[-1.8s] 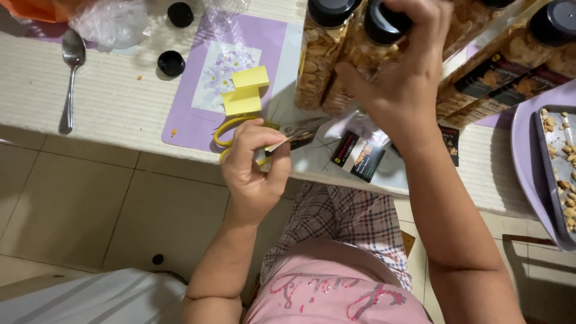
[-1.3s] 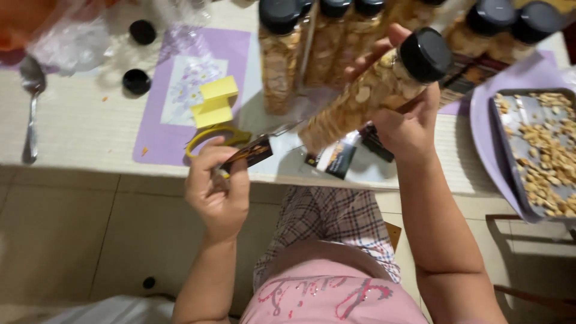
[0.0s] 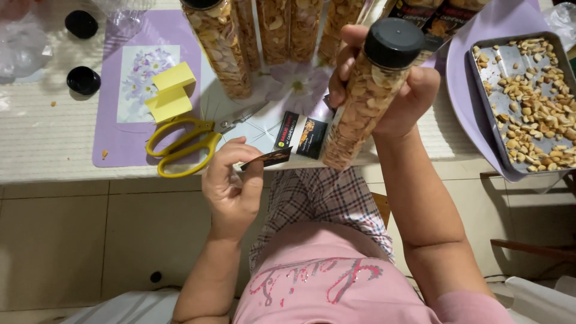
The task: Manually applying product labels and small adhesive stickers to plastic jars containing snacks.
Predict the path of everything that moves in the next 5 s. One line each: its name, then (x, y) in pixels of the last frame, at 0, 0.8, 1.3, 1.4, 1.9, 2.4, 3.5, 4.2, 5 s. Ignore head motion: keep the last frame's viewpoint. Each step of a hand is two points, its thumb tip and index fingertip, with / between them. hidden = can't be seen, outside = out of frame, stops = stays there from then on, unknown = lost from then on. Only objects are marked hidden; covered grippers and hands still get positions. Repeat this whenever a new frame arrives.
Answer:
black garlic chips label: (268, 158) (336, 171) (362, 184) (366, 187) (361, 184) (339, 174) (327, 114) (335, 100) (336, 96)
clear snack jar with black lid: (370, 95) (362, 94) (372, 95) (378, 96) (375, 96) (362, 95) (334, 103) stops
yellow label backing paper: hidden (348, 169) (362, 178) (366, 180) (361, 176) (351, 172) hidden hidden hidden
left hand: (257, 161)/(252, 161) (328, 172)/(329, 171) (346, 178)/(347, 177) (347, 178)/(350, 177) (347, 180)/(347, 176) (331, 173)/(331, 174) (313, 121)/(307, 120) (319, 111)/(298, 119) (325, 112)/(298, 110)
right hand: (409, 77)/(345, 32) (418, 76)/(358, 35) (427, 66)/(365, 28) (433, 67)/(370, 29) (415, 93)/(340, 81) (346, 134)/(351, 85) (373, 117)/(335, 71) (341, 113)/(332, 85) (344, 112)/(332, 83)

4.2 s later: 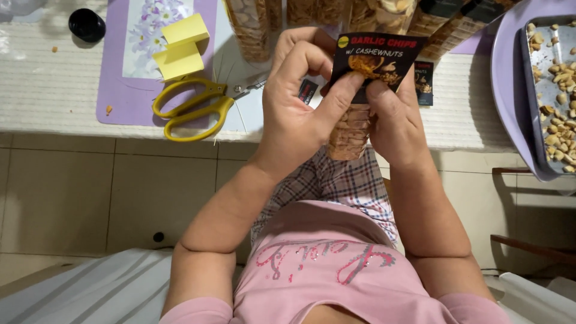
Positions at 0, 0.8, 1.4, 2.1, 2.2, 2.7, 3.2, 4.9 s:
black garlic chips label: (373, 66) (374, 61) (373, 63) (373, 68) (372, 68) (362, 91) (356, 100) (357, 73)
clear snack jar with black lid: (369, 67) (367, 68) (367, 69) (369, 64) (368, 62) (360, 69) (356, 75) (352, 73)
left hand: (356, 75)/(329, 83) (360, 78)/(330, 73) (360, 81)/(331, 72) (358, 83)/(328, 69) (358, 82)/(332, 58) (365, 97)/(340, 7) (362, 106)/(340, 17) (299, 94)/(306, 81)
right hand: (376, 83)/(369, 49) (379, 82)/(368, 47) (377, 82)/(368, 47) (378, 86)/(367, 49) (378, 91)/(370, 50) (363, 104)/(367, 49) (359, 115)/(367, 53) (385, 80)/(336, 62)

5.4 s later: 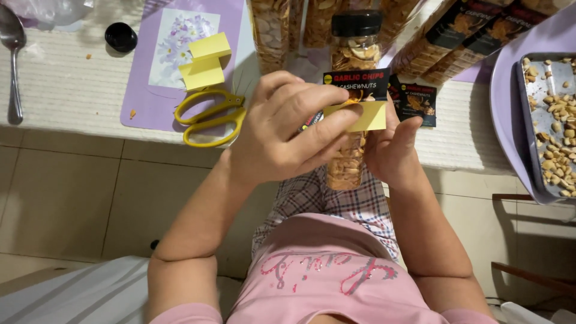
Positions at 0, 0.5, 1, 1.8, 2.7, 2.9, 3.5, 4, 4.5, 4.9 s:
black garlic chips label: (358, 92) (362, 94) (359, 96) (364, 91) (384, 88) (387, 91) (400, 91) (385, 98) (385, 99) (363, 109)
clear snack jar with black lid: (352, 99) (357, 94) (357, 94) (360, 94) (386, 86) (389, 85) (396, 89) (383, 93) (384, 92) (370, 90)
yellow label backing paper: (364, 116) (367, 143) (215, 51) (208, 60) stops
left hand: (346, 126)/(351, 116) (348, 150)/(341, 156) (237, 84)/(228, 51) (344, 124)/(337, 124) (350, 126)/(335, 117) (335, 122)/(334, 120) (290, 103)/(297, 70) (346, 104)/(344, 106) (344, 115)/(342, 106) (360, 116)/(323, 53)
right hand: (423, 124)/(360, 90) (432, 112)/(363, 70) (430, 115)/(369, 65) (432, 112)/(367, 66) (428, 129)/(390, 67) (419, 137)/(396, 69) (409, 116)/(370, 74) (381, 120)/(375, 80) (372, 120)/(374, 82) (361, 129)/(373, 82)

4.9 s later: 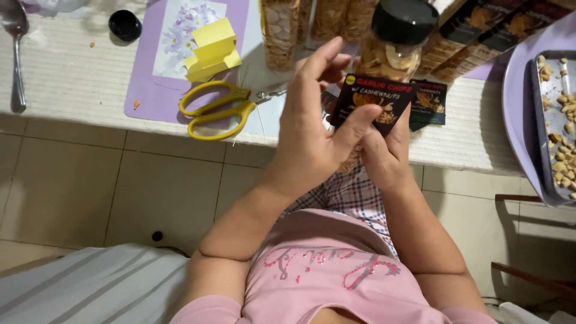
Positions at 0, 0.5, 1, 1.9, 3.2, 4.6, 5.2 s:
black garlic chips label: (373, 104) (386, 99) (386, 108) (391, 103) (353, 100) outside (571, 35)
clear snack jar with black lid: (382, 86) (392, 79) (397, 81) (393, 84) (357, 76) outside (561, 42)
left hand: (372, 111)/(335, 45) (383, 156)/(379, 103) (376, 150)/(357, 76) (390, 172)/(356, 85) (383, 91)/outside (315, 81)/(256, 1) (284, 83)/(235, 17)
right hand: (370, 126)/(384, 77) (415, 106)/(366, 82) (381, 127)/(398, 76) (388, 124)/(380, 78) (334, 134)/(397, 59) (551, 77)/outside (558, 49)/outside

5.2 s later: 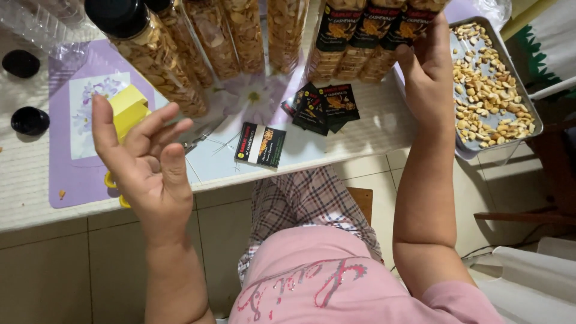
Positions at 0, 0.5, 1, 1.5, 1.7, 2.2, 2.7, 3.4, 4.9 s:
black garlic chips label: (407, 29) (393, 41) stops
clear snack jar with black lid: (402, 36) (383, 51) stops
clear snack jar with black lid: (155, 56) (155, 56) (142, 70) (159, 93) (163, 100) (186, 103) (176, 112) (190, 108) (161, 115)
left hand: (171, 145)/(101, 103) (169, 92)/(82, 67) (185, 89)/(133, 59) (218, 123)/(161, 91) (225, 128)/(155, 88) (236, 128)/(162, 92) (234, 129)/(157, 96) (235, 130)/(178, 104) (206, 144)/(184, 94)
right hand: (401, 43)/(413, 0) (389, 73)/(440, 40) (319, 109)/(325, 91) (317, 108)/(317, 99) (317, 107)/(315, 99) (318, 108)/(314, 100) (318, 109)/(314, 101) (317, 110)/(313, 101) (308, 112)/(301, 106)

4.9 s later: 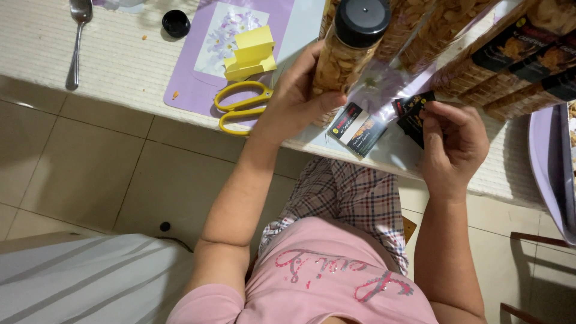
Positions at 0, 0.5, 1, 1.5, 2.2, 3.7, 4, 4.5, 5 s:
clear snack jar with black lid: (347, 54) (346, 57) (355, 52) (363, 42) (377, 50) (350, 58) (358, 52) (348, 66) (354, 68)
left hand: (346, 101)/(346, 48) (354, 105)/(332, 59) (363, 95)/(332, 38) (378, 86)/(340, 26) (371, 83)/(347, 33) (353, 105)/(327, 55) (357, 99)/(343, 55) (355, 103)/(340, 51) (348, 129)/(318, 79)
right hand: (433, 116)/(432, 107) (428, 118)/(428, 108) (426, 117)/(428, 108) (425, 118)/(425, 107) (422, 120)/(421, 109) (417, 120)/(416, 110) (424, 120)/(423, 110) (462, 127)/(453, 115) (452, 132)/(475, 105)

